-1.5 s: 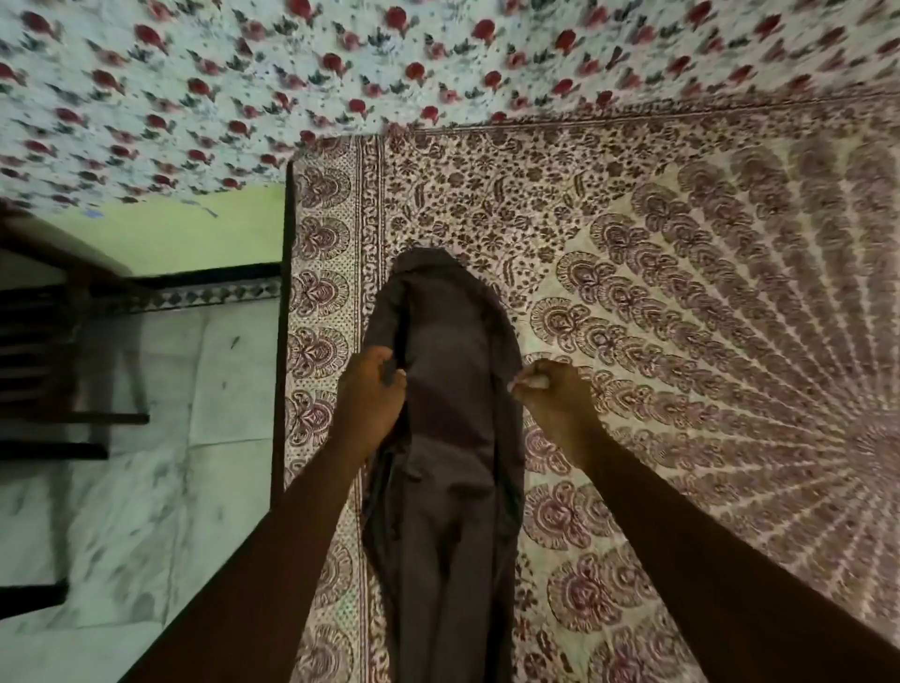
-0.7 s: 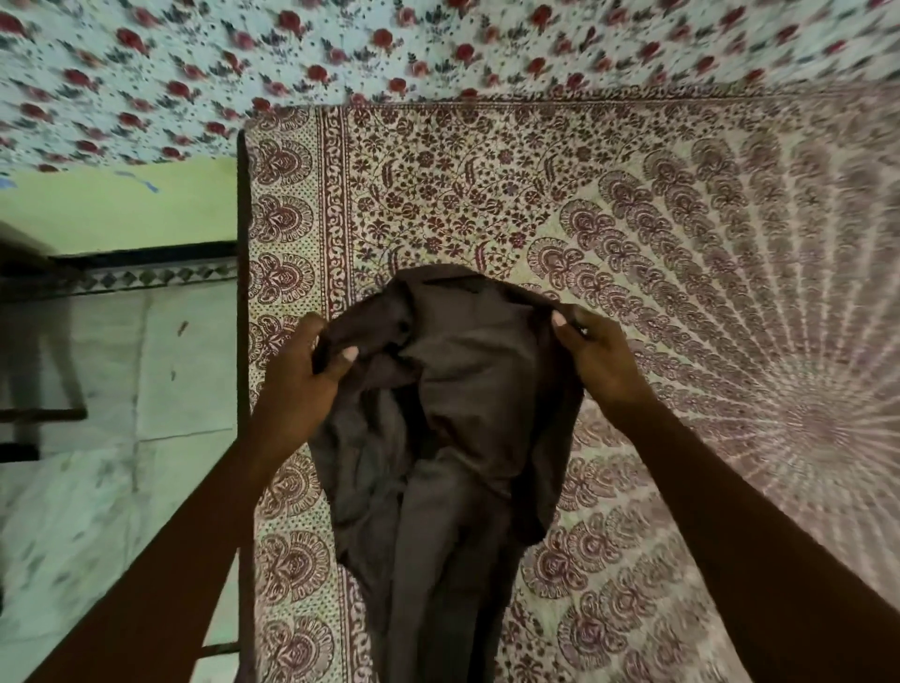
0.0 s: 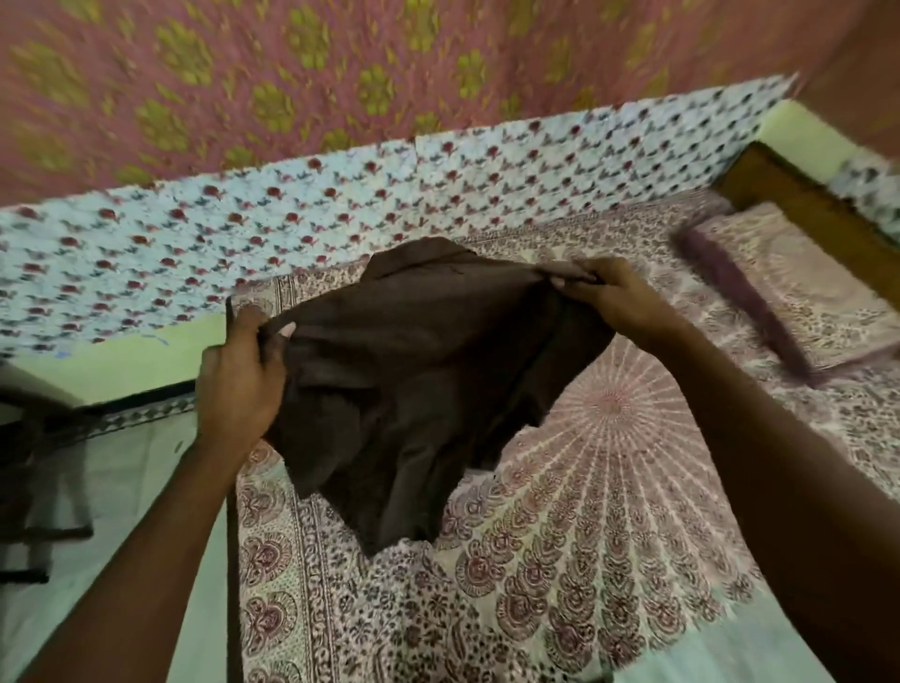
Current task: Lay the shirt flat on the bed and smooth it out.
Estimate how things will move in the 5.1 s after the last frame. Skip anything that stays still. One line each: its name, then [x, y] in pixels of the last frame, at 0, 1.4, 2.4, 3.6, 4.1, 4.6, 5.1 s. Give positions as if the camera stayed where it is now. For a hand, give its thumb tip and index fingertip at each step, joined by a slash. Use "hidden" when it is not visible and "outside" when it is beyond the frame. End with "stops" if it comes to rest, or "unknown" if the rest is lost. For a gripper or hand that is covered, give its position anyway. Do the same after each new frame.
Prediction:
dark brown long-sleeved shirt: [422, 380] outside [699, 451] [580, 418] [571, 421] [573, 428] [573, 428]
left hand: [281, 331]/[267, 330] [780, 568]/[812, 604] [547, 375]/[554, 364] [501, 362]/[491, 334] [502, 357]/[493, 331] [541, 360]/[522, 342] [567, 407]/[540, 385]
right hand: [555, 284]/[568, 301] outside [813, 317]/[801, 293] [611, 310]/[608, 298] [574, 333]/[570, 318] [557, 359]/[553, 337] [572, 396]/[562, 373]

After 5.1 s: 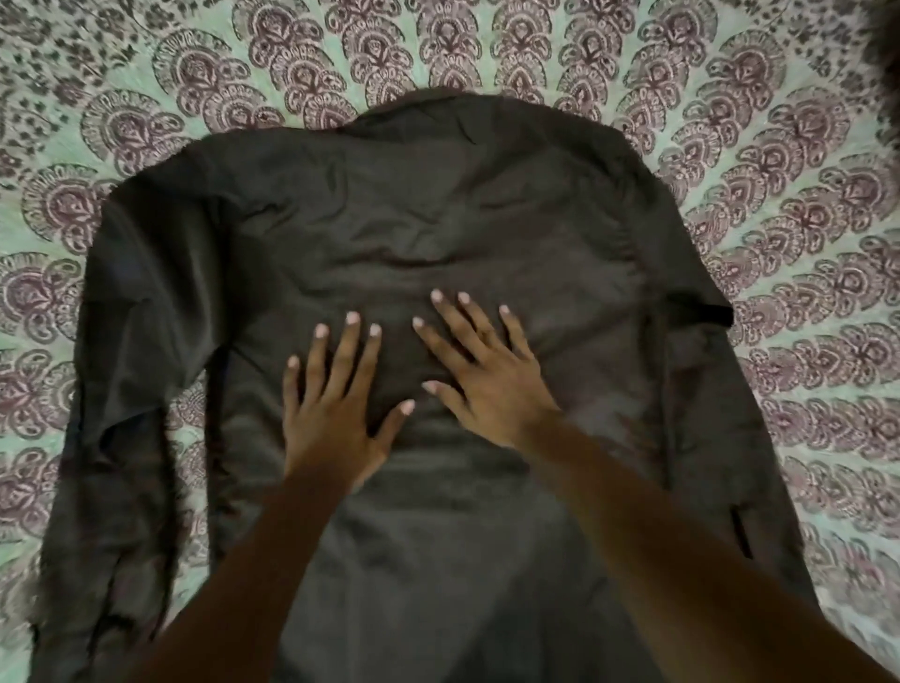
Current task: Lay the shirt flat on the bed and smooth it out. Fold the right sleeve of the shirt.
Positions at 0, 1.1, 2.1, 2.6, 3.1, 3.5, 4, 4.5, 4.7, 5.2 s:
dark brown long-sleeved shirt: [436, 415] [436, 415] [436, 415] [436, 415] [412, 434] [456, 457] [538, 377] [573, 319] [404, 332] [404, 332]
left hand: [406, 400]/[365, 330] outside/[282, 648] outside/[391, 682] outside [672, 638]/[661, 535] [731, 566]/[674, 502] outside/[879, 255] [815, 291]/[790, 235] [818, 296]/[814, 234] [786, 289]/[779, 223]
right hand: [431, 375]/[431, 314] [541, 596]/[584, 542] outside/[664, 670] outside [773, 578]/[811, 536] outside outside outside outside outside

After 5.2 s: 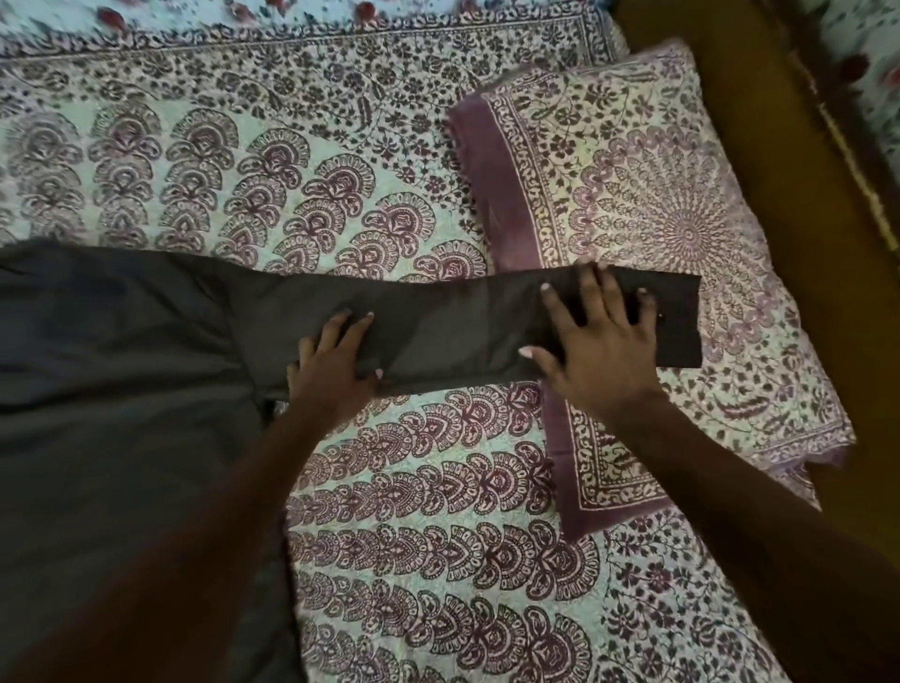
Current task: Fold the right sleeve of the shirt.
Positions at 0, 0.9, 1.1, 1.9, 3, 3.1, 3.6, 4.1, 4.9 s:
left hand: [379, 371]/[367, 314] [312, 380]/[268, 315] [386, 379]/[362, 316] [343, 354]/[338, 315] outside/[201, 665] outside/[171, 652] outside outside outside
right hand: [531, 344]/[554, 291] [403, 347]/[417, 300] [438, 345]/[447, 301] [427, 338]/[446, 277] [193, 588]/[172, 530] [228, 670]/[202, 610] [193, 676]/[189, 602] outside outside

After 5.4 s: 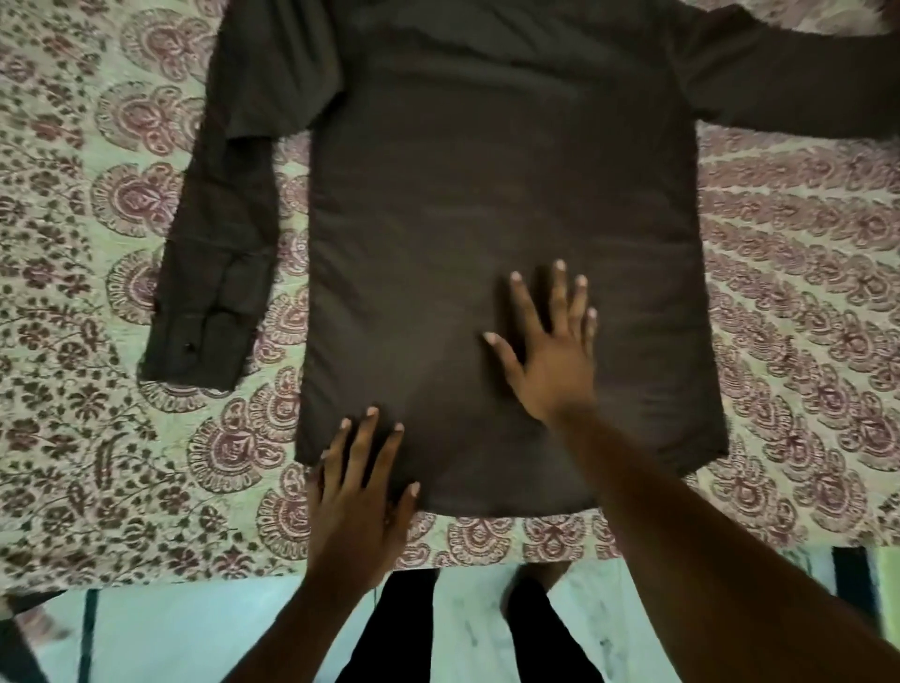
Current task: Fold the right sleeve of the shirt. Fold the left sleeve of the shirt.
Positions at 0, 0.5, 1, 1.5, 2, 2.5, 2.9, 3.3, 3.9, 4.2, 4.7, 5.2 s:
dark brown long-sleeved shirt: [503, 225] [503, 225] [503, 225] [503, 225] [475, 149] [433, 138] [380, 103] [303, 74] [255, 46] [243, 26] [518, 229] [518, 229]
left hand: [409, 483]/[392, 428] [353, 442]/[337, 369] [337, 217]/[335, 167] [336, 217]/[312, 163] [247, 161]/[234, 136] [61, 58]/[60, 75] [33, 108]/[24, 94] outside outside outside outside [55, 46]/[55, 23]
right hand: [494, 338]/[518, 284] [408, 351]/[410, 297] [379, 309]/[367, 264] [368, 122]/[364, 84] [360, 83]/[363, 39] [239, 50]/[295, 78] [111, 48]/[211, 39] [88, 20]/[90, 26] [64, 54]/[99, 65] [97, 57]/[143, 22] [86, 38]/outside [223, 49]/[267, 19]

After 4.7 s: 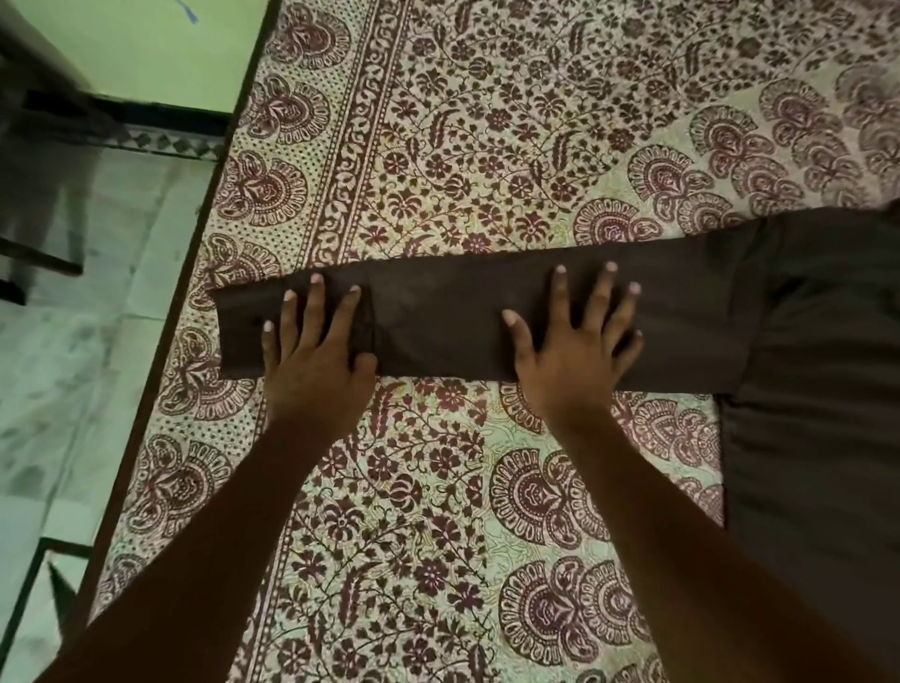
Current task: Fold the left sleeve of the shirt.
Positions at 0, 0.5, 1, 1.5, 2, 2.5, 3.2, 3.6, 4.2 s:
left hand: [367, 352]/[350, 288] [494, 330]/[485, 295] [742, 302]/[755, 274] [777, 268]/[767, 222] [791, 609]/[766, 504] [841, 589]/[827, 510] outside outside outside
right hand: [511, 312]/[562, 268] [646, 331]/[691, 297] [805, 401]/[827, 370] [763, 447]/[794, 396] [857, 467]/outside outside/[873, 663] outside outside outside

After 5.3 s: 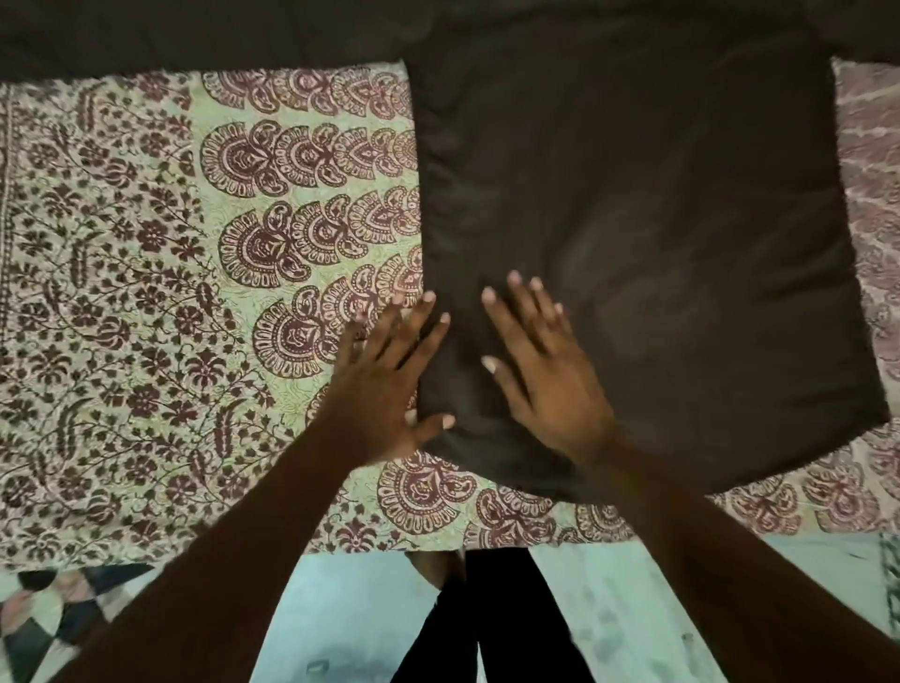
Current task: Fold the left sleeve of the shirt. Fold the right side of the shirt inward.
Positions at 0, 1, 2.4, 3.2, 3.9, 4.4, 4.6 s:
dark brown long-sleeved shirt: [633, 211] [633, 211] [353, 25] [620, 142] [582, 234] [570, 258] [570, 254]
left hand: [452, 417]/[439, 320] [377, 103]/[363, 65] outside [272, 41]/outside outside [676, 38]/outside [688, 60]/outside
right hand: [495, 351]/[496, 291] [417, 114]/[415, 69] outside outside outside outside outside

